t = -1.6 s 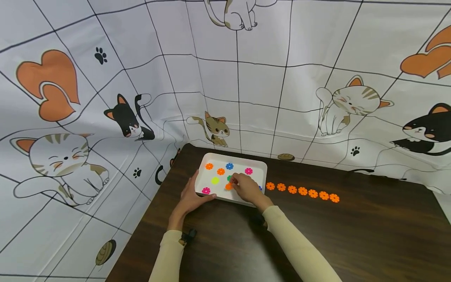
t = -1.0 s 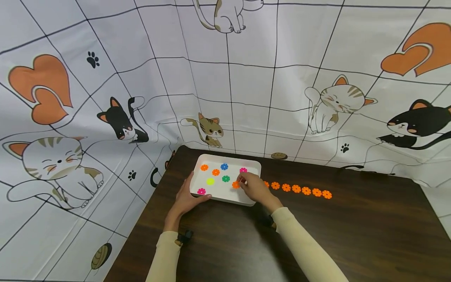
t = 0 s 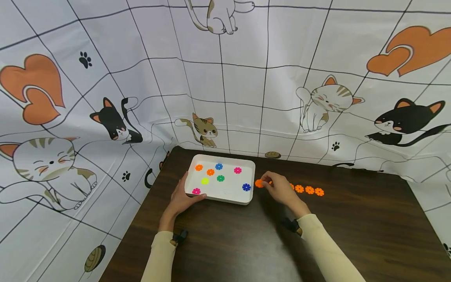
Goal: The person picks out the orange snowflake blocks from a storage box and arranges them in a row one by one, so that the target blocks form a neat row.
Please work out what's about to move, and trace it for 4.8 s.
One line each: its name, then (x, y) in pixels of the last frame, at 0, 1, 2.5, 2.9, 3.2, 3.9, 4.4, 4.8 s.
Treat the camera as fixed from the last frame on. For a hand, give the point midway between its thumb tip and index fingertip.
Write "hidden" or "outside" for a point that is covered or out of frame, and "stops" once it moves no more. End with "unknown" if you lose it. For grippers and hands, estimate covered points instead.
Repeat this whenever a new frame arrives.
orange snowflake block: (259, 183) (302, 185) (329, 192) (330, 193) stops
right hand: (259, 181) (301, 184) (330, 191) (331, 193) (331, 193) (328, 189) (309, 181) (293, 176)

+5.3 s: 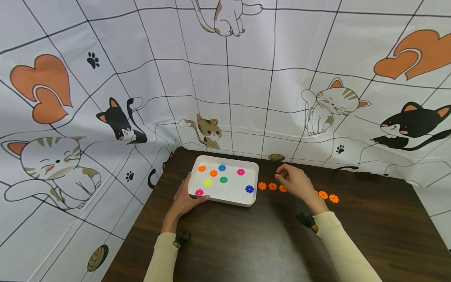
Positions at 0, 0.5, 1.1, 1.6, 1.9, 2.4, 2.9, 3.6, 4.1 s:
right hand: (273, 175) (254, 176) (237, 179) (228, 182) (226, 182) (218, 181) (214, 179) (212, 172) (211, 174)

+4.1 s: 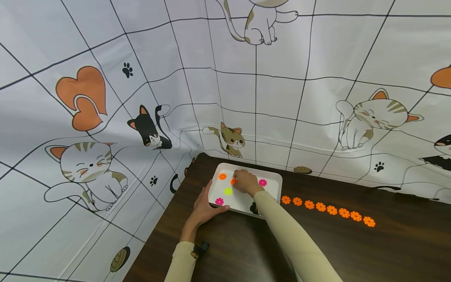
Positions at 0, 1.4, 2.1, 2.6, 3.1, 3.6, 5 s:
orange snowflake block: (234, 182) (236, 181) (255, 185) (269, 190) (290, 196) (317, 205) (385, 223)
right hand: (232, 182) (234, 179) (253, 183) (268, 187) (287, 193) (315, 201) (385, 220)

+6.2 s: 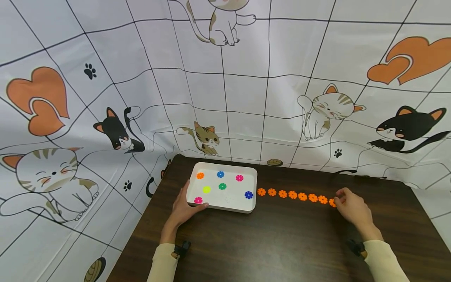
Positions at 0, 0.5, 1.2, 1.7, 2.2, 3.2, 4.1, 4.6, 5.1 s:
right hand: (333, 196) (309, 191) (275, 184) (249, 183) (235, 183) (222, 182) (212, 181) (205, 178) (201, 176)

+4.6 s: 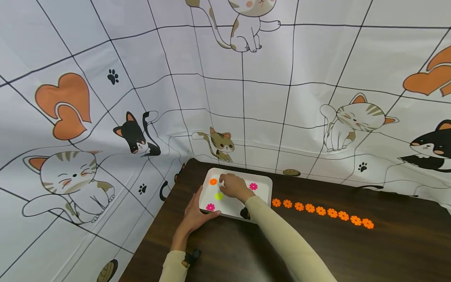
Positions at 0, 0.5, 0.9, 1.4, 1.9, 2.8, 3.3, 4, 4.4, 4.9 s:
orange snowflake block: (213, 182) (213, 182) (213, 182) (213, 183) (214, 182) (214, 183) (218, 182) (227, 185) (236, 187) (249, 190)
right hand: (218, 184) (214, 182) (213, 182) (212, 181) (212, 179) (214, 181) (217, 180) (227, 181) (235, 183) (247, 187)

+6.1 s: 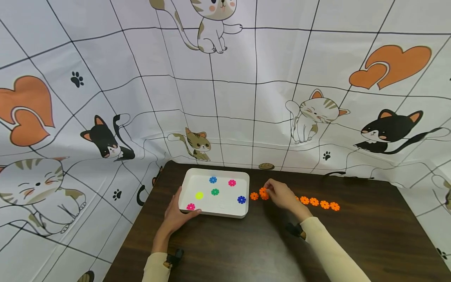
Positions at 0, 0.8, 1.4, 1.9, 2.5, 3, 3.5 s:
orange snowflake block: (264, 192) (297, 195) (329, 200) (344, 202) (347, 206) (344, 207) hidden
right hand: (263, 189) (296, 194) (329, 198) (345, 199) (348, 204) (348, 205) unknown

